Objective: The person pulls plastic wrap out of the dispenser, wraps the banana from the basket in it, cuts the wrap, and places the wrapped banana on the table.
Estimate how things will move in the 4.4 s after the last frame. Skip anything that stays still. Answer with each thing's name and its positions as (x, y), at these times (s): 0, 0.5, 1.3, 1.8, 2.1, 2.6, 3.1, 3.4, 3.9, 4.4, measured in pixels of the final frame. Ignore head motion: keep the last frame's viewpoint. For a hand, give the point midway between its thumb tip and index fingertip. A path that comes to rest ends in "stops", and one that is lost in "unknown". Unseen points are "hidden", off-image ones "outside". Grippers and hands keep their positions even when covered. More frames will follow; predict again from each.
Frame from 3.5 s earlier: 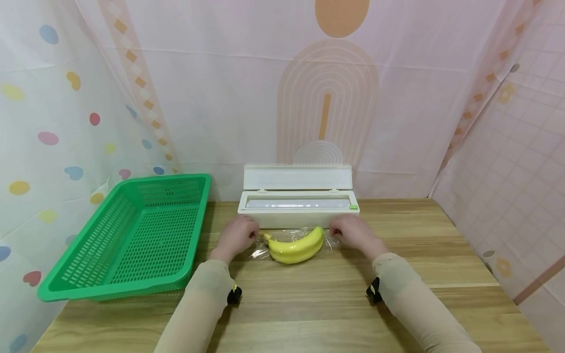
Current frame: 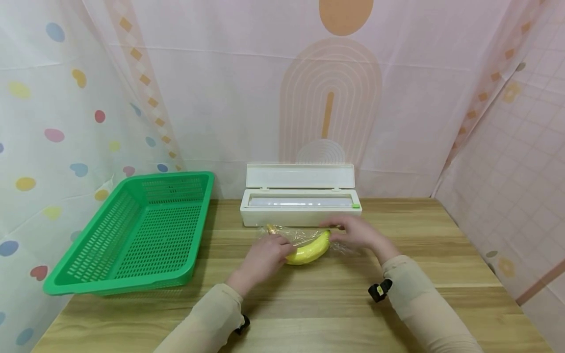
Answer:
yellow bananas in clear plastic wrap: (303, 253) (303, 254) (300, 255) (296, 258) (294, 260) (293, 257) (292, 255) (292, 256) (293, 261) (293, 261)
left hand: (278, 253) (278, 254) (273, 251) (270, 248) (270, 250) (275, 255) (275, 252) (273, 248) (271, 237) (271, 233)
right hand: (311, 231) (310, 238) (306, 249) (301, 261) (298, 271) (291, 277) (276, 284) (275, 278) (286, 247) (292, 231)

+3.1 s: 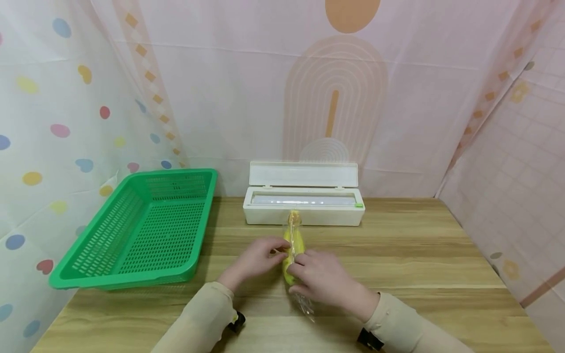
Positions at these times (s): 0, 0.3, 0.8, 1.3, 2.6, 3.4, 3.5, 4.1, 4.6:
yellow bananas in clear plastic wrap: (294, 253) (294, 254) (295, 259) (295, 259) (294, 260) (294, 264) (294, 264) (295, 266) (294, 269)
left hand: (277, 250) (275, 247) (273, 236) (273, 231) (277, 233) stops
right hand: (278, 282) (277, 276) (288, 245) (294, 230) (287, 233) stops

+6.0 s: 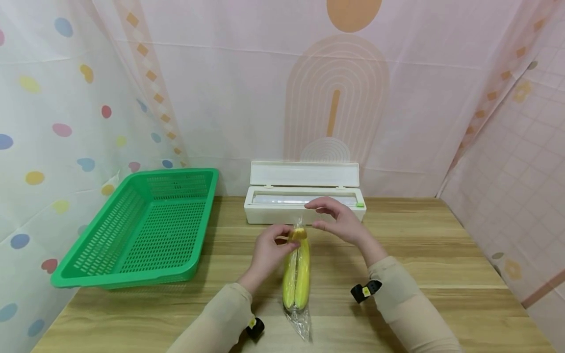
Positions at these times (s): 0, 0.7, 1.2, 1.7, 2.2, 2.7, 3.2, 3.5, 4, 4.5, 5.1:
right hand: (296, 216) (287, 224) (285, 227) (284, 227) (285, 227) (292, 218) (289, 236) (289, 236) (288, 234) (297, 226) (294, 221)

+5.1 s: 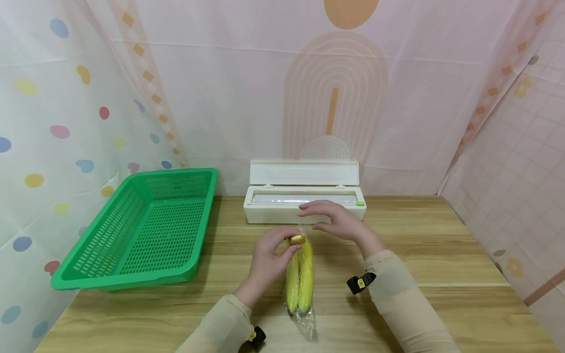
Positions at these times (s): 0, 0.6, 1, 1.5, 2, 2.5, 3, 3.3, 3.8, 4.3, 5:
left hand: (288, 239) (288, 239) (286, 233) (285, 229) (281, 229) stops
right hand: (293, 220) (292, 221) (293, 223) (291, 228) (291, 228) (287, 233) stops

